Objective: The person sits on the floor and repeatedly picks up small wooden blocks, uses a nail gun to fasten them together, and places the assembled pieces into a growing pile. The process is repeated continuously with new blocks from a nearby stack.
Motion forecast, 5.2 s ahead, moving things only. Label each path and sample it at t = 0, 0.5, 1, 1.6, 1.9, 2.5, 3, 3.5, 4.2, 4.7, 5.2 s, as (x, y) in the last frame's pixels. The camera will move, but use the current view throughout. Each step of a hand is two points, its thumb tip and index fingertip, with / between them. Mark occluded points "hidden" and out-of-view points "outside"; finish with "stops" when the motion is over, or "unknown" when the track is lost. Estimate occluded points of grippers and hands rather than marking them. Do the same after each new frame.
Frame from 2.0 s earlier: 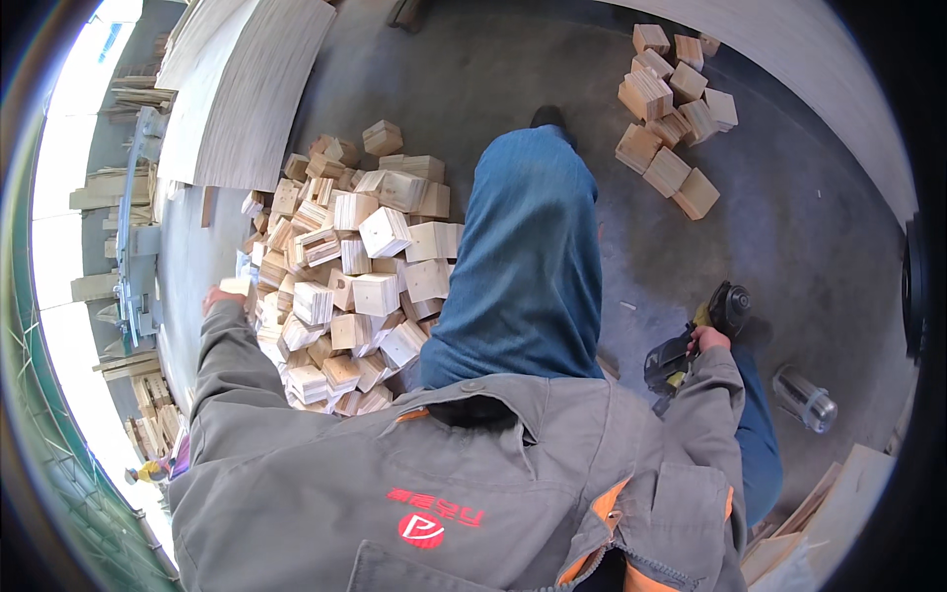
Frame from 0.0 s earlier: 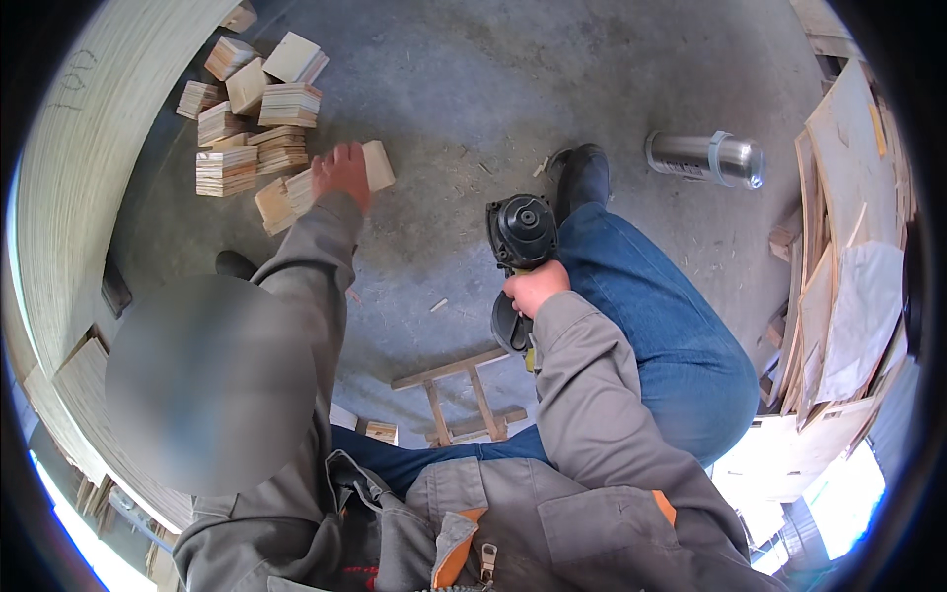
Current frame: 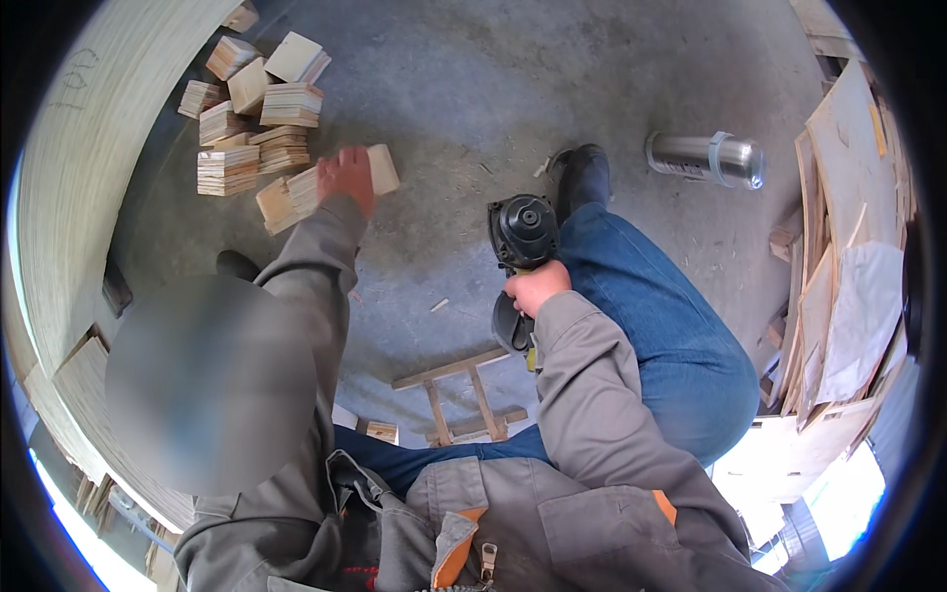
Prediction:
black and yellow nail gun: (521, 259) (522, 256) (523, 256) (516, 242) (521, 242) (494, 247) (458, 235) (520, 252) (527, 252) (538, 257) (538, 256)
layered wooden block: (376, 170) (448, 260) (417, 214) (394, 213) (394, 213) (394, 213) (394, 213) (394, 213) (394, 213) (400, 191) (426, 221)
left hand: (365, 179)/(364, 152) (443, 280)/(438, 240) (413, 238)/(401, 192) (296, 243)/(271, 204) (194, 352)/(152, 306) (220, 351)/(187, 304) (228, 353)/(196, 302) (235, 340)/(207, 291) (357, 234)/(348, 184) (393, 221)/(378, 182) (411, 252)/(408, 225)
right hand: (514, 284)/(518, 287) (507, 284)/(515, 286) (511, 285)/(515, 288) (503, 266)/(508, 270) (512, 268)/(517, 272) (488, 279)/(490, 265) (458, 267)/(454, 248) (508, 277)/(518, 279) (515, 280)/(519, 283) (526, 282)/(529, 282) (528, 283)/(531, 282)

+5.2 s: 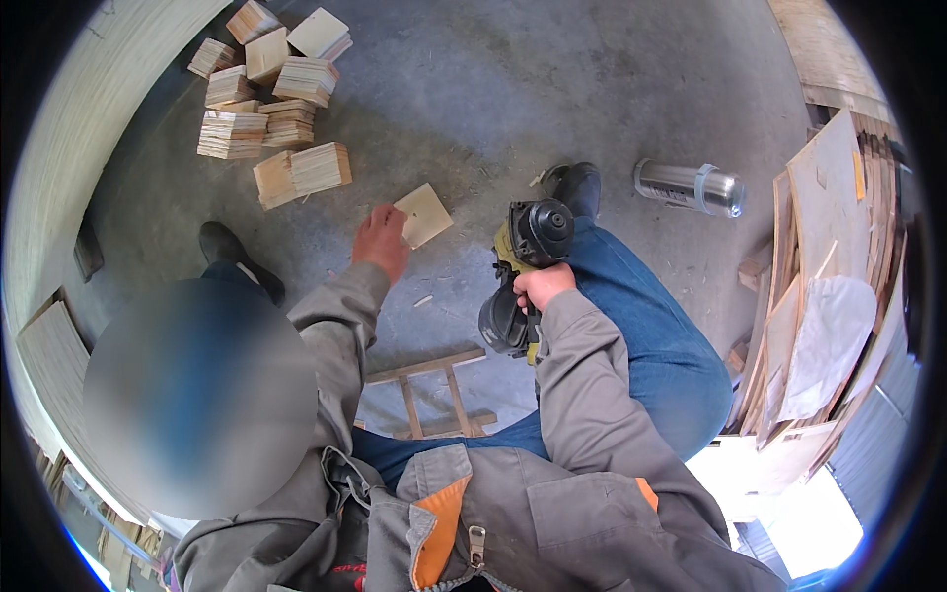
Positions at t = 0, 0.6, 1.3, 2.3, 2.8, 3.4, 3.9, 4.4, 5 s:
black and yellow nail gun: (528, 260) (531, 260) (528, 259) (526, 256) (522, 251) (512, 254) (483, 234) (449, 229) (447, 238)
layered wooden block: (422, 216) (424, 214) (423, 210) (407, 204) stops
left hand: (404, 245)/(404, 218) (417, 244)/(404, 196) (422, 243)/(408, 193) (405, 226)/(406, 232) (370, 199)/(359, 193) (208, 301)/(183, 249) (224, 309)/(200, 250) (226, 317)/(202, 262) (229, 321)/(208, 263)
right hand: (517, 285)/(519, 285) (518, 285)/(520, 282) (515, 283)/(518, 281) (515, 280)/(518, 280) (513, 271)/(515, 275) (502, 275)/(505, 278) (477, 269)/(478, 254) (449, 266)/(452, 257) (448, 268)/(448, 262)

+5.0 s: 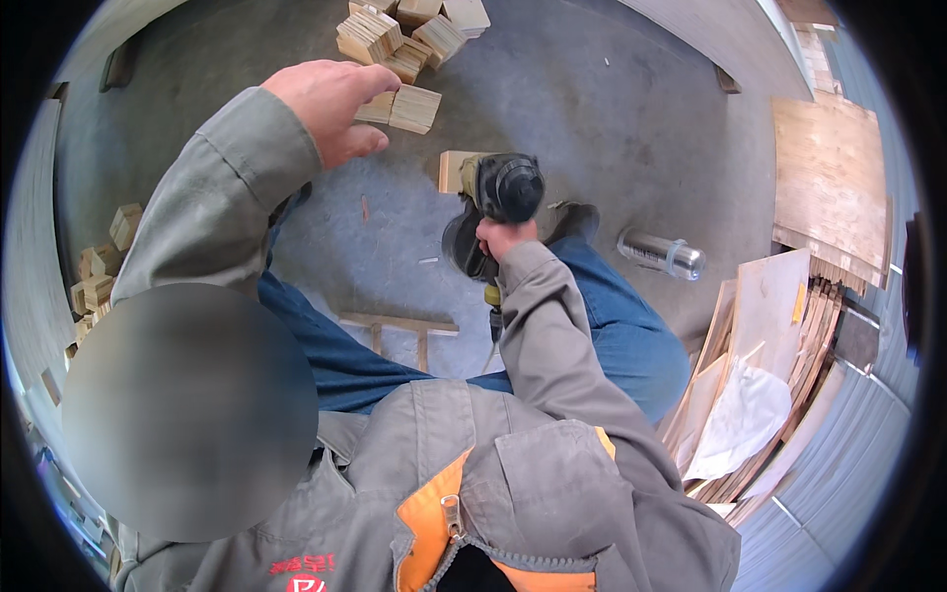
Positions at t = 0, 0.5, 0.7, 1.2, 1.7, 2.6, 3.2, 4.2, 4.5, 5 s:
black and yellow nail gun: (493, 207) (531, 229) (526, 256) (529, 253) (526, 258) (531, 255) (528, 237) (525, 236) (524, 237) (532, 247)
layered wooden block: (456, 172) (456, 172) (456, 172) (456, 172) (466, 181) (452, 163) (144, 148) hidden hidden hidden
left hand: (367, 138)/(387, 86) (368, 137)/(388, 86) (379, 142)/(397, 92) (372, 180)/(390, 143) (448, 205)/(471, 154) (444, 176)/(449, 127) (153, 187)/(109, 136) (132, 470)/(116, 476) (139, 357)/(121, 348) (218, 78)/(219, 45)
right hand: (483, 230)/(485, 226) (513, 246)/(515, 250) (508, 268)/(510, 273) (513, 266)/(514, 272) (509, 271)/(507, 279) (516, 266)/(517, 271) (518, 249)/(518, 255) (516, 242)/(515, 248) (512, 248)/(512, 253) (517, 256)/(515, 260)

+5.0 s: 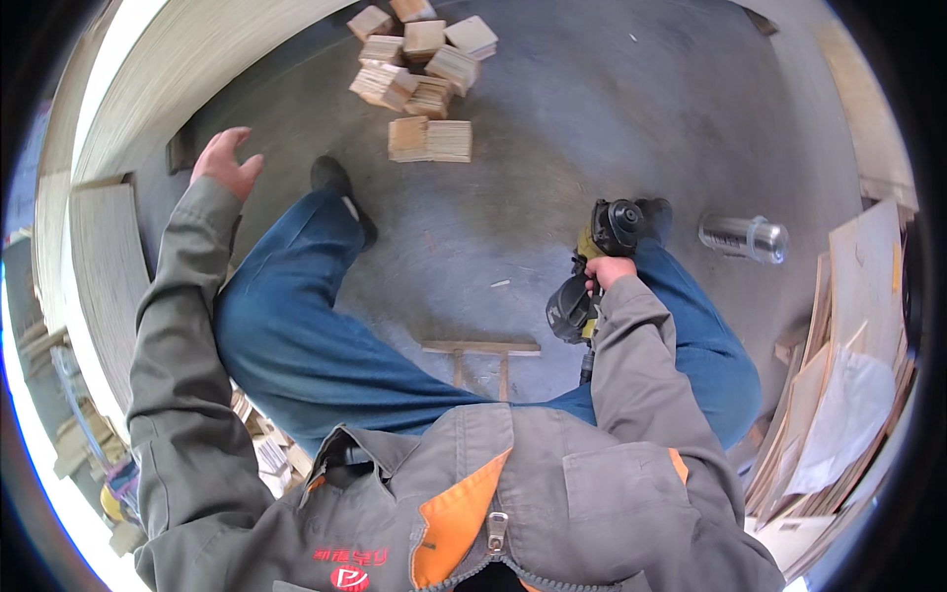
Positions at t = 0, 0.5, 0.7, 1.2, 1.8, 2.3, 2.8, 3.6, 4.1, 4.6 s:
black and yellow nail gun: (599, 255) (595, 255) (598, 257) (599, 257) (599, 256) (599, 255) (595, 253) (598, 250) (593, 243) (588, 237)
layered wooden block: (450, 141) (450, 141) (450, 141) (450, 141) (450, 141) (464, 146) (490, 166) (501, 171) stops
left hand: (252, 163)/(243, 135) (436, 163)/(434, 130) (435, 169)/(420, 148) (429, 165)/(422, 165) (464, 183)/(460, 150) (450, 162)/(455, 121) (479, 170)/(473, 175) (476, 186)/(469, 184) (381, 74)/(393, 49) (362, 121)/(356, 74)

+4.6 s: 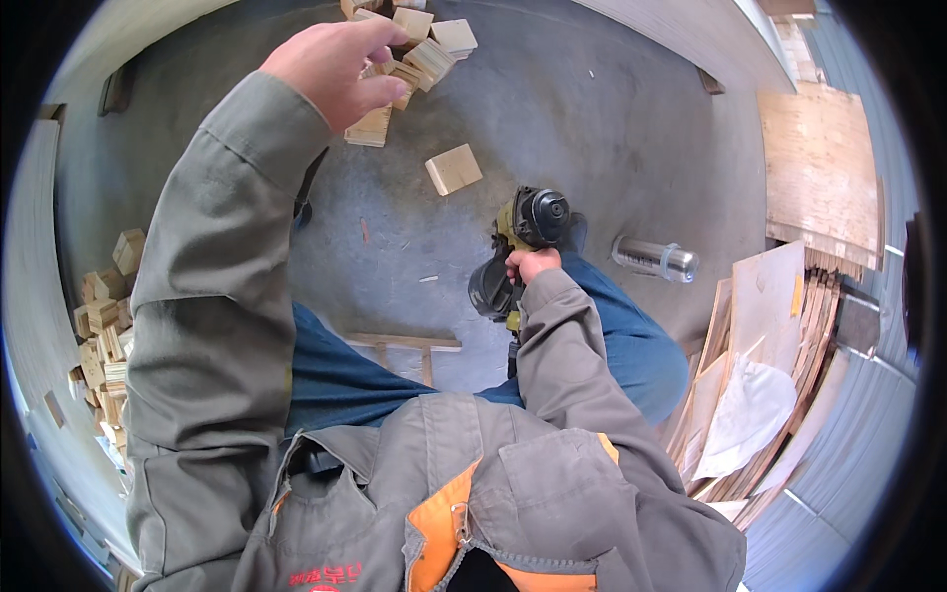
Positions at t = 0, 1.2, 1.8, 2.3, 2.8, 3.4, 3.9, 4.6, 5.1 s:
black and yellow nail gun: (522, 241) (507, 193) (512, 255) (518, 258) (514, 263) (516, 259) (515, 261) (497, 264) (515, 256)
layered wooden block: (453, 169) (453, 169) (453, 169) (453, 169) (453, 169) (447, 156) (443, 141) (441, 139) (451, 164)
left hand: (393, 85)/(399, 39) (360, 132)/(377, 77) (386, 149)/(399, 108) (403, 180)/(414, 144) (426, 201)/(432, 156) (429, 168)/(432, 151) (427, 169)/(420, 129) (433, 162)/(410, 129) (430, 162)/(427, 166)
right hand: (509, 258)/(510, 259) (498, 216)/(500, 210) (495, 271)/(499, 275) (502, 273)/(503, 278) (501, 277)/(502, 283) (501, 274)/(505, 281) (499, 275)/(502, 281) (485, 282)/(489, 287) (497, 271)/(504, 276)

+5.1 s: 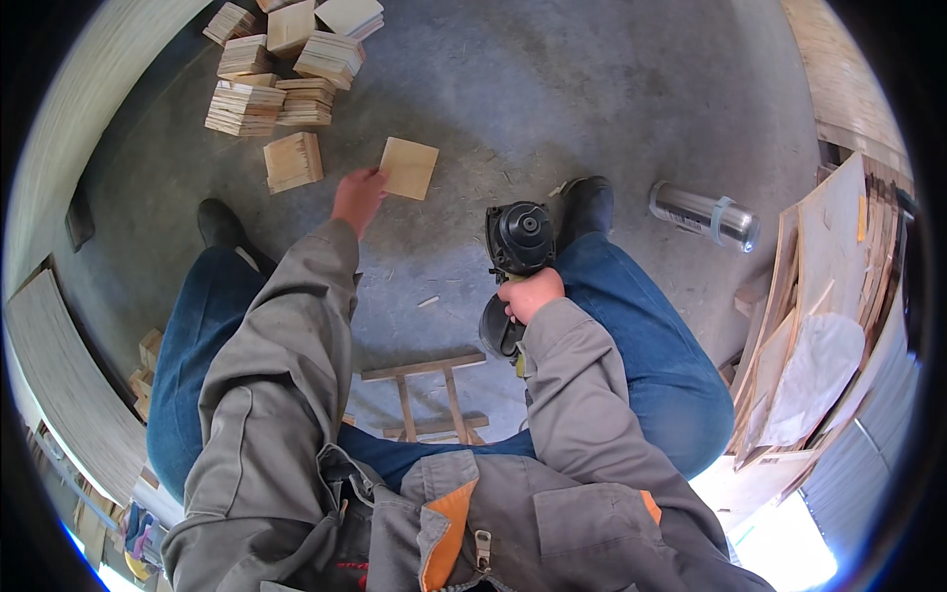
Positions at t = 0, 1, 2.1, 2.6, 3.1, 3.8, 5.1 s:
black and yellow nail gun: (516, 265) (527, 252) (496, 227) (458, 221) (520, 238) (532, 263) (535, 265)
left hand: (384, 172)/(388, 172) (308, 120)/(309, 111) (210, 307)/(183, 240) (205, 326)/(175, 251) (219, 339)/(191, 264) (307, 250)/(299, 207) (376, 198)/(380, 171)
right hand: (498, 289)/(507, 294) (514, 273)/(515, 277) (483, 260)/(487, 248) (447, 252)/(449, 238) (504, 267)/(511, 264) (517, 286)/(521, 289) (521, 284)/(524, 289)

